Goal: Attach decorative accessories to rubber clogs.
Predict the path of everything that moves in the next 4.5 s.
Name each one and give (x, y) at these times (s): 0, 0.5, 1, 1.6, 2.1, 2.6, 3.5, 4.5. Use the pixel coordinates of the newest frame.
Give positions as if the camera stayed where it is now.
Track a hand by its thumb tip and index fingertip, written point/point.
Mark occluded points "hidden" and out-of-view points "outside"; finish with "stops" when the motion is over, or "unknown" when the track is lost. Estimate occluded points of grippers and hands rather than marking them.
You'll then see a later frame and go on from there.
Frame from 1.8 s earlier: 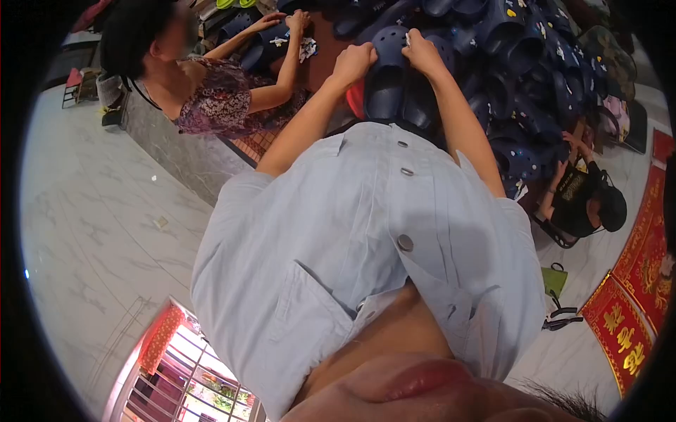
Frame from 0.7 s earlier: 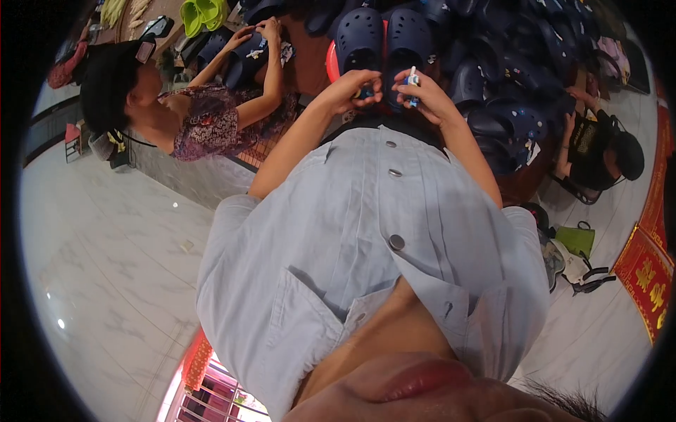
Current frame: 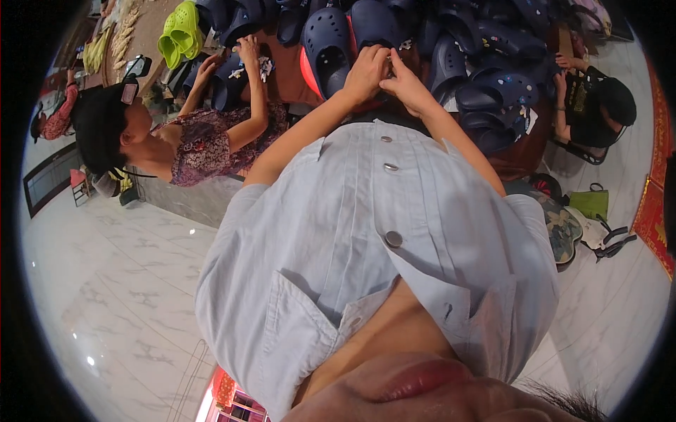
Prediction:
white astronaut charm: (386, 59) (386, 55) (378, 61) (370, 68) (370, 68) (372, 59) (405, 42) (364, 11)
left hand: (386, 65)/(390, 52) (345, 66)/(350, 52) (367, 71)/(371, 51) (358, 64)/(355, 56) (358, 66)/(355, 57) (358, 67)/(366, 50) (357, 69)/(364, 50) (362, 69)/(363, 55)
right hand: (380, 84)/(392, 51) (390, 79)/(379, 60) (391, 74)/(380, 58) (394, 68)/(396, 52) (380, 70)/(377, 50) (380, 66)/(378, 57) (409, 47)/(408, 42) (375, 16)/(368, 11)

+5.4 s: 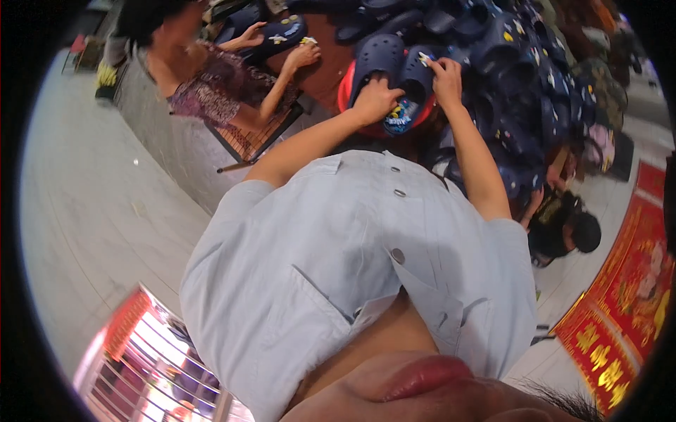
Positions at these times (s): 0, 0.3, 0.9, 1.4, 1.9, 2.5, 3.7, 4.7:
white astronaut charm: (425, 59) (433, 56) (427, 47) (430, 47) (435, 49) (426, 54) (423, 59) (423, 59)
left hand: (396, 105)/(403, 94) (405, 100)/(412, 89) (402, 90)/(408, 82) (389, 89)/(395, 79) (397, 95)/(401, 85) (400, 103)/(406, 89) (391, 102)/(398, 90) (390, 106)/(400, 90)
right hand: (438, 74)/(428, 62) (444, 60)/(443, 54) (423, 46)/(429, 36) (428, 43)/(431, 38) (436, 47)/(438, 43) (425, 56)/(427, 46) (406, 114)/(402, 104) (404, 107)/(399, 101)

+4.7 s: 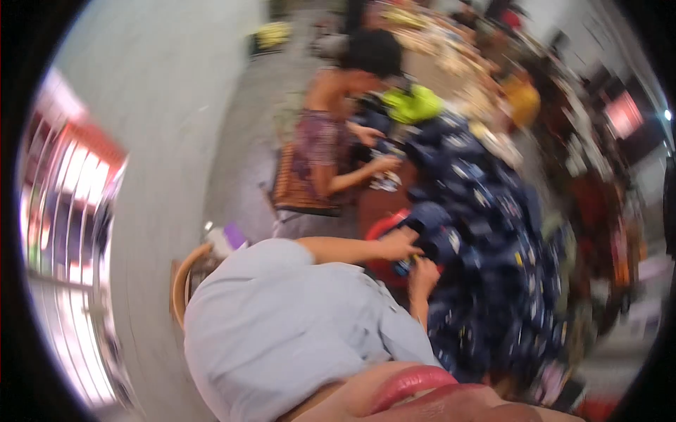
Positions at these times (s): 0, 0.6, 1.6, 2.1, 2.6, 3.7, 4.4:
small pale charm: hidden hidden hidden (439, 275) (425, 286) (449, 257) (449, 256)

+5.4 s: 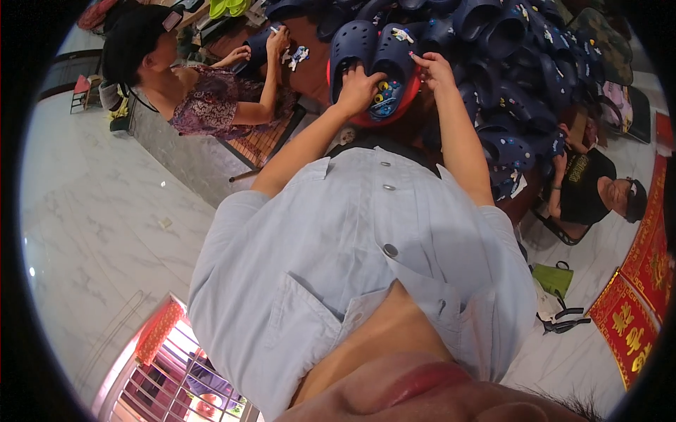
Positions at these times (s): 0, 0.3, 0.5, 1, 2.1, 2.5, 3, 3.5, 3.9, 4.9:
round yellow charm: (383, 85) (383, 85) (383, 85) (383, 85) (386, 70) (376, 48) (388, 36) (387, 41) stops
left hand: (376, 88)/(386, 75) (376, 87)/(388, 74) (377, 87)/(388, 73) (378, 87)/(385, 73) (375, 79)/(378, 63) (379, 52)/(378, 46) (390, 37)/(387, 32) (382, 45)/(385, 38) (372, 41)/(388, 43) (373, 64)/(385, 56)
right hand: (412, 57)/(420, 55) (411, 56)/(419, 52) (411, 58)/(420, 55) (413, 72)/(417, 69) (391, 76)/(389, 70) (397, 66)/(398, 59) (398, 76)/(403, 55) (399, 76)/(402, 54) (401, 75)/(403, 54) (414, 81)/(417, 66)

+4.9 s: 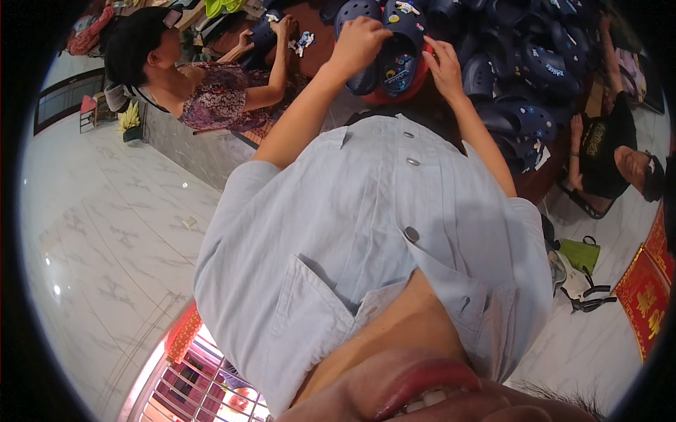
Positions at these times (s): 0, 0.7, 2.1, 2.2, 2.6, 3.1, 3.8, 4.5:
small blue charm: (402, 59) (402, 59) (413, 62) (415, 61) (421, 36) stops
blue lettering charm: (396, 77) (396, 77) (396, 77) (396, 77) (396, 77) (396, 77) (396, 77) (374, 38)
left hand: (381, 41)/(392, 32) (396, 72)/(397, 64) (410, 65)/(409, 60) (411, 65)/(410, 60) (418, 46)/(417, 47) (418, 46)/(414, 49) (401, 52)/(403, 49) (398, 73)/(402, 62)
right hand: (425, 54)/(426, 40) (442, 74)/(442, 65) (415, 68)/(414, 60) (419, 64)/(419, 59) (426, 38)/(427, 34) (419, 40)/(421, 39) (440, 56)/(434, 43) (442, 72)/(439, 63)

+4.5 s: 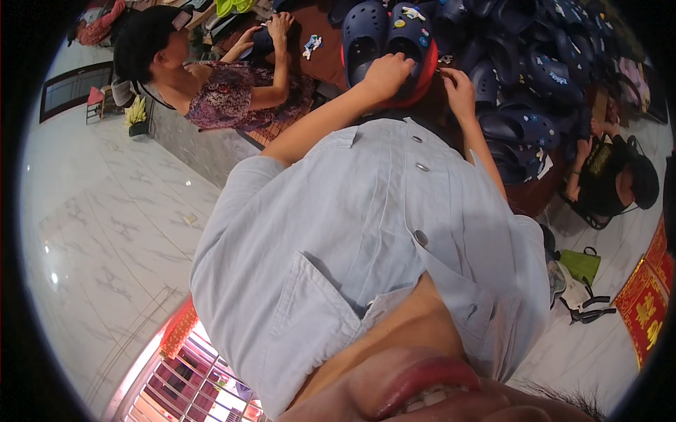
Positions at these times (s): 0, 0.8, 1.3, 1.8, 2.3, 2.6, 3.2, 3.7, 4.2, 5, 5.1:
blue lettering charm: (379, 42) (358, 6) (362, 8) (374, 5) (367, 8) (365, 10) (367, 10) (367, 13) (372, 14) hidden hidden
round yellow charm: hidden (362, 5) (366, 5) (402, 10) (426, 47) (427, 47) (427, 45) (426, 46) (431, 45) (438, 41) (425, 42)
left hand: (403, 78)/(407, 67) (350, 4)/(349, 3) (355, 6)/(356, 6) (367, 8)/(368, 8) (360, 7)/(360, 6) (358, 11)/(355, 9) (366, 12)/(361, 11) (365, 16)/(356, 11) (368, 15)/(362, 3) (393, 8)/outside (388, 7)/outside
right hand: (447, 78)/(444, 69) (384, 74)/(372, 66) (386, 41)/(384, 29) (398, 12)/(398, 6) (423, 48)/(423, 43) (424, 49)/(425, 43) (425, 47)/(422, 42) (423, 49)/(420, 45) (426, 49)/(426, 44) (435, 44)/(436, 37) (425, 44)/(426, 39)

